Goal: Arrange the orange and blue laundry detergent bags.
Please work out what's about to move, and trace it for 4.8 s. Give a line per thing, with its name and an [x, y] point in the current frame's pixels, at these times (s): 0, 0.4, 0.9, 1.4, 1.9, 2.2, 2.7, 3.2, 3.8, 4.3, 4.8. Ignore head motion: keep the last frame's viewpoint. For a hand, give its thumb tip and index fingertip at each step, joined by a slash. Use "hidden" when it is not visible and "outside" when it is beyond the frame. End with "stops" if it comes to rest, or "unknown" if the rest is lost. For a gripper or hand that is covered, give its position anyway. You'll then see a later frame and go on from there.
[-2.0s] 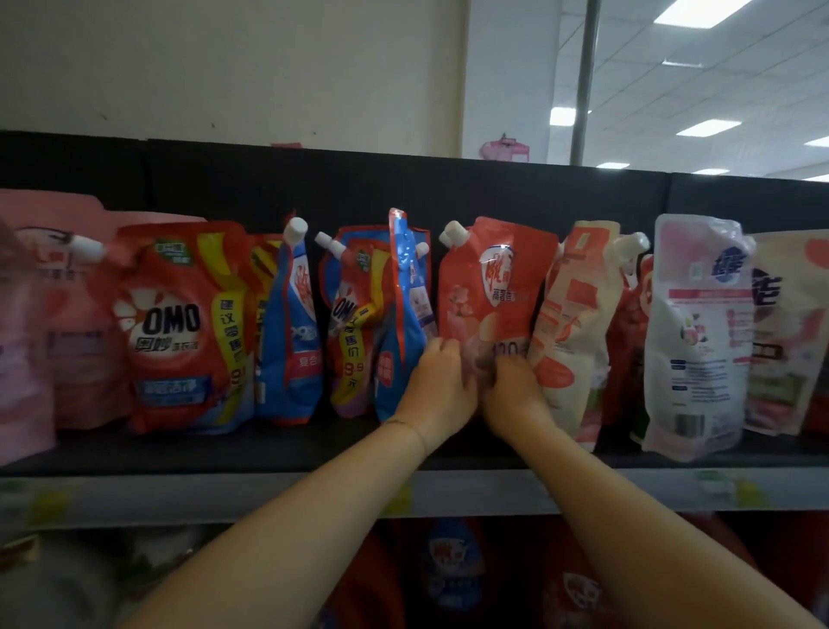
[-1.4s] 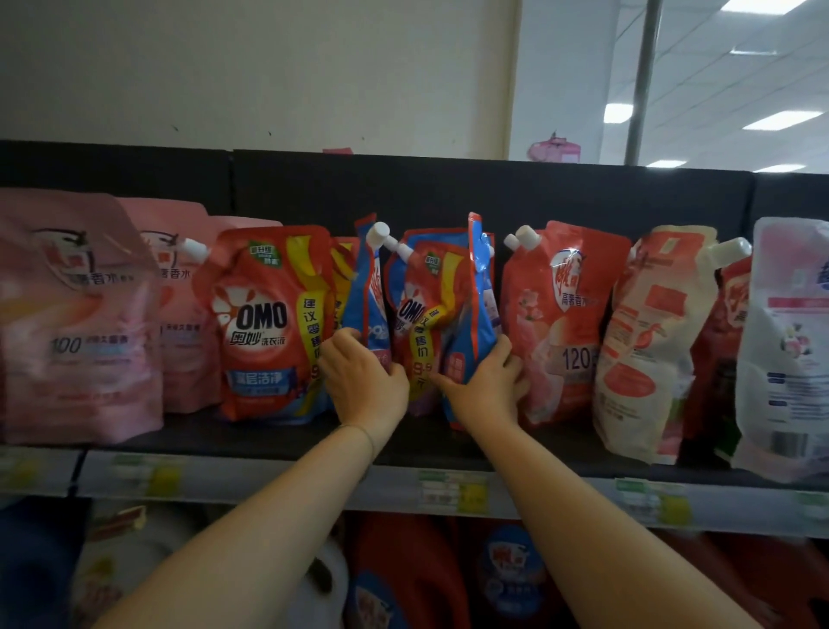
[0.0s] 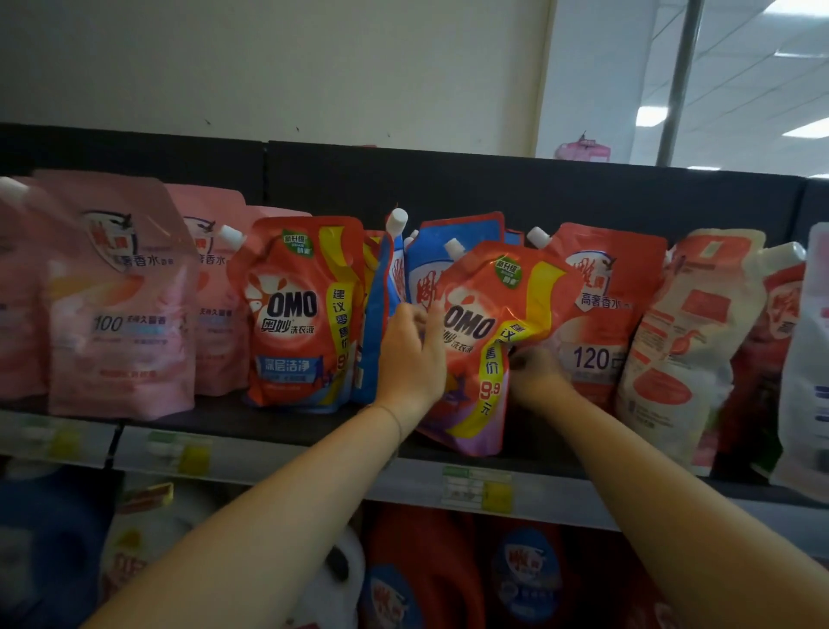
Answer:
red OMO detergent pouch: [486, 344] [493, 339] [438, 307] [290, 309] [280, 312] [264, 310] stops
blue detergent pouch: [381, 305] [381, 305] [381, 305] [381, 305] [381, 305] [384, 302] [387, 296] [432, 314] [428, 312] [446, 312] [454, 308]
blue detergent pouch: [447, 266] [434, 297] stops
left hand: [443, 297]/[438, 322] [456, 318]/[428, 339] [385, 325]/[352, 317] [240, 311]/[208, 306] [241, 320]/[210, 313] [267, 341]/[261, 307] [399, 354]/[374, 325] [400, 302]/[425, 321] [424, 409]/[435, 328] [434, 398]/[436, 316] [439, 405]/[442, 319]
right hand: [497, 373]/[496, 376] [481, 403]/[483, 391] [410, 392]/[425, 356] [255, 371]/[299, 335] [293, 365]/[316, 336] [353, 358]/[408, 337] [410, 338]/[415, 340] [373, 398]/[384, 345] [403, 413]/[443, 317] [431, 405]/[448, 317] [436, 398]/[449, 318]

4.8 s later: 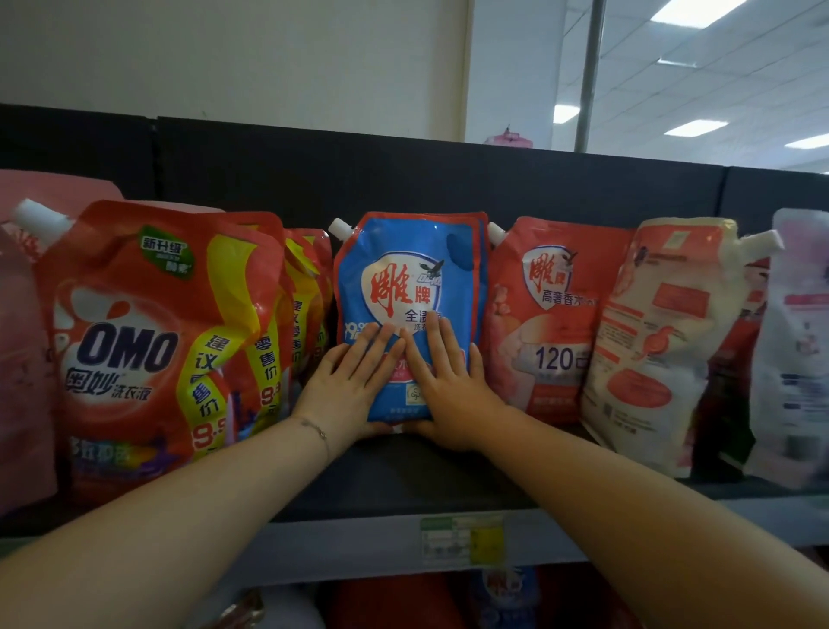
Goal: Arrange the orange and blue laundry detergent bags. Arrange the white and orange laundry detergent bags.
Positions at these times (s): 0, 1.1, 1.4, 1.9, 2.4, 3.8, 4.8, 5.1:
blue detergent pouch: [411, 318] [474, 329] stops
white and pink detergent pouch: [663, 340] [689, 344] [639, 344] [739, 350] [817, 344] [817, 344] [817, 344] [793, 353]
white and green floral detergent pouch: [793, 348] outside outside outside outside [590, 318] [516, 330] [509, 331]
orange detergent pouch: [734, 352] [734, 352] [734, 352] [734, 352] [680, 333] [702, 344] stops
left hand: [400, 430]/[397, 331] [718, 431]/[606, 354] [618, 425]/[551, 353] [675, 421]/[687, 401] [733, 415]/[704, 401] [527, 341]/[517, 352] [522, 433]/[481, 364] [502, 429]/[498, 367]
right hand: [396, 423]/[405, 329] [748, 421]/[786, 364] [699, 408]/[820, 340] [754, 420]/[820, 350] outside [602, 390]/[592, 367] [531, 417]/[543, 349] [545, 402]/[608, 337]

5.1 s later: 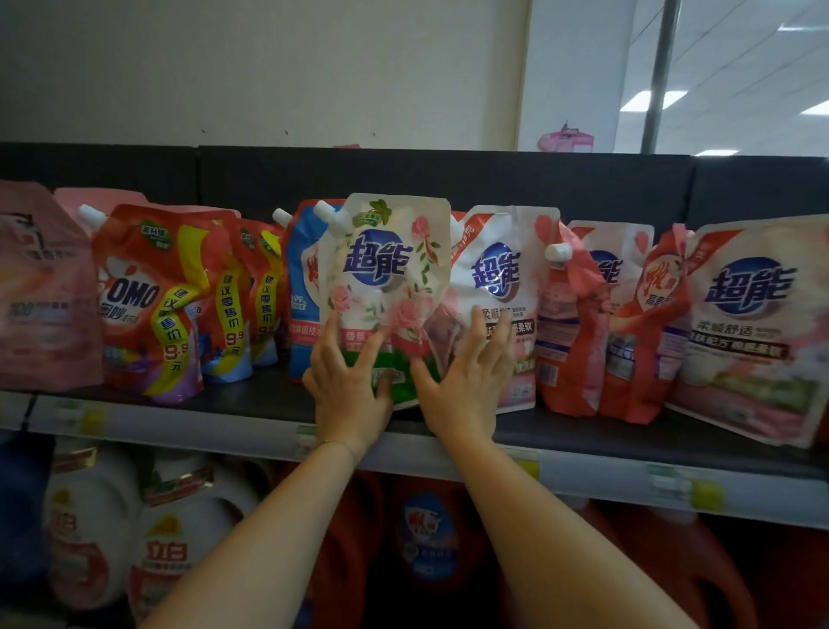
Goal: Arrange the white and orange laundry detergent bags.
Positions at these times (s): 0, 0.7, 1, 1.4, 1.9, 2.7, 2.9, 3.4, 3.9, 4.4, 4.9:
white and pink detergent pouch: [499, 305] [483, 301] [477, 302] [509, 292] stops
white and green floral detergent pouch: [385, 298] [362, 304] stops
orange detergent pouch: [573, 322] [573, 322] [573, 322] [576, 312] [571, 313] [573, 318] [558, 315] [560, 316] [605, 321] [659, 317] [649, 310]
orange detergent pouch: [645, 327] [645, 327] [645, 327] [645, 327] [646, 323] [634, 320] [623, 318] [590, 305] hidden hidden hidden
white and pink detergent pouch: [754, 328] [754, 328] [754, 328] [754, 328] [754, 328] [754, 328] [754, 328] [754, 328] [754, 328] [752, 323] [706, 323]
left hand: [389, 378]/[383, 327] [364, 373]/[356, 328] [390, 379]/[393, 351] [545, 374]/[542, 358] [625, 348]/[531, 329] [570, 373]/[551, 339] [537, 374]/[538, 341] [513, 375]/[512, 337] [555, 368]/[555, 348] [554, 344]/[541, 331] [600, 368]/[576, 333]
right hand: [412, 356]/[475, 308] [437, 361]/[471, 320] [442, 382]/[453, 323] [577, 353]/[577, 362] [607, 342]/[692, 345] [643, 363]/[637, 349] [635, 354]/[634, 341] [562, 345]/[563, 333] [593, 319]/[580, 339] [720, 358]/[766, 358] [710, 356]/[709, 352]

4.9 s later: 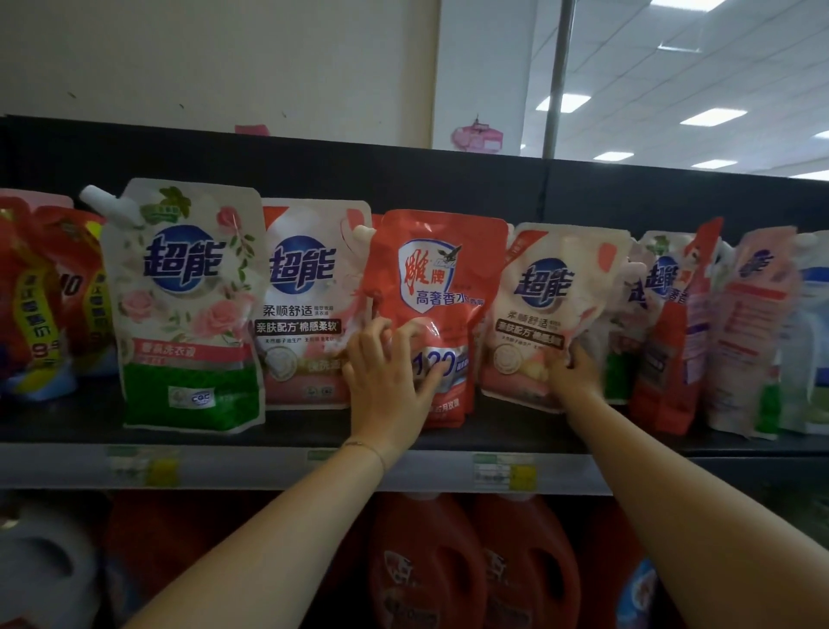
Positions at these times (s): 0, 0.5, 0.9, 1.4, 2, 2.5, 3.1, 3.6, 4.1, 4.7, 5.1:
white and pink detergent pouch: [308, 301] [308, 301] [299, 303] [307, 303] [322, 291] [545, 299] [521, 319] [497, 309] [491, 307] [500, 308] [504, 312]
orange detergent pouch: [430, 315] [408, 317] [408, 317] [408, 317] [408, 317] [408, 317] [408, 317] [393, 306] [358, 310] [345, 311] [339, 311]
white and pink detergent pouch: [551, 315] [524, 312] [517, 308] stops
left hand: [439, 364]/[414, 332] [327, 350]/[303, 333] [276, 363]/[200, 319] [265, 367]/[186, 328] [256, 349]/[177, 330] [499, 339]/[465, 309] [504, 358]/[481, 323] [433, 356]/[406, 290] [381, 346]/[315, 296] [408, 381]/[365, 293] [319, 323]/[301, 325]
right hand: [547, 347]/[550, 342] [526, 329]/[541, 323] [308, 349]/[307, 325] [275, 336]/[320, 315] [332, 289]/[332, 299] [571, 259]/[554, 300] [500, 409]/[500, 334] [466, 407]/[483, 324] [442, 397]/[470, 315] [461, 346]/[505, 298] [399, 358]/[395, 329]

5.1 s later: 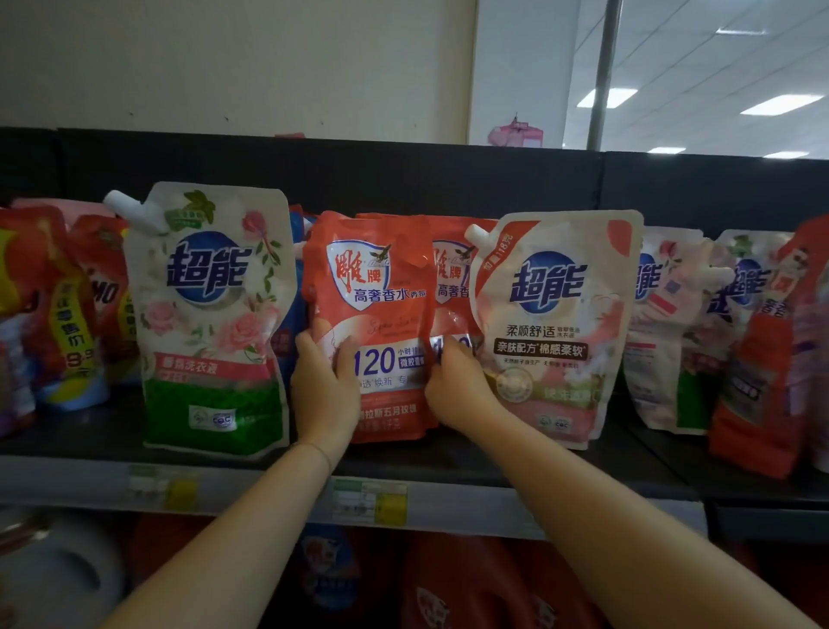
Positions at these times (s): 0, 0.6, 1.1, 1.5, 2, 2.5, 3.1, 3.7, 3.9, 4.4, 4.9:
white and pink detergent pouch: [554, 327] [554, 327] [554, 327] [554, 327] [554, 327] [554, 327] [554, 327] [554, 327] [578, 334] [565, 330] [535, 322]
orange detergent pouch: [369, 324] [360, 327] [365, 329] [379, 338] [372, 342] [380, 330] [368, 325] [363, 324] [356, 323] stops
orange detergent pouch: [453, 305] [450, 299] [459, 321] [480, 308] [476, 300] [450, 339] [433, 334] [434, 319] [434, 314] [435, 301] [435, 301]
left hand: [348, 335]/[329, 337] [324, 335]/[332, 329] [325, 333]/[334, 334] [329, 339]/[326, 349] [397, 362]/[316, 300] [409, 392]/[375, 316] [396, 357]/[361, 302] [392, 369]/[364, 317] [458, 399]/[461, 360] [572, 397]/[485, 337] [504, 312]/[492, 332]
right hand: [434, 374]/[431, 342] [443, 299]/[461, 310] [435, 343]/[434, 351] [442, 360]/[434, 362] [431, 340]/[420, 339] [426, 326]/[401, 340] [424, 324]/[405, 336] [407, 359]/[416, 354] [478, 342]/[489, 331] [631, 321]/[602, 328] [597, 313]/[551, 331]

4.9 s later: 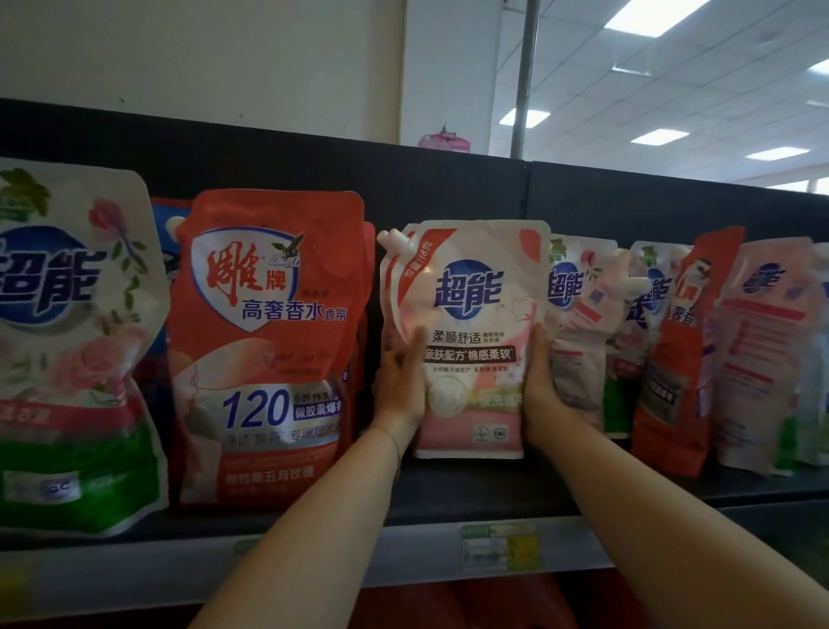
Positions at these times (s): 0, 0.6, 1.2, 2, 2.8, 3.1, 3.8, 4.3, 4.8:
white and pink detergent pouch: [471, 337] [457, 338] [451, 339] [424, 352] stops
white and pink detergent pouch: [396, 292] [380, 280] [375, 309] hidden hidden hidden hidden hidden hidden
orange detergent pouch: [686, 353] [686, 353] [708, 349] [755, 342] hidden hidden hidden outside [21, 388]
left hand: [438, 324]/[426, 344] [402, 324]/[368, 298] [509, 413]/[522, 379] [592, 468]/[550, 383] unknown
right hand: [530, 323]/[485, 341] [522, 335]/[524, 352] [637, 363]/[643, 381] [640, 348]/[629, 383] [262, 367]/[292, 475] [27, 473]/[214, 493] [195, 493]/[233, 360] [230, 456]/[256, 335] [221, 473]/[263, 355]

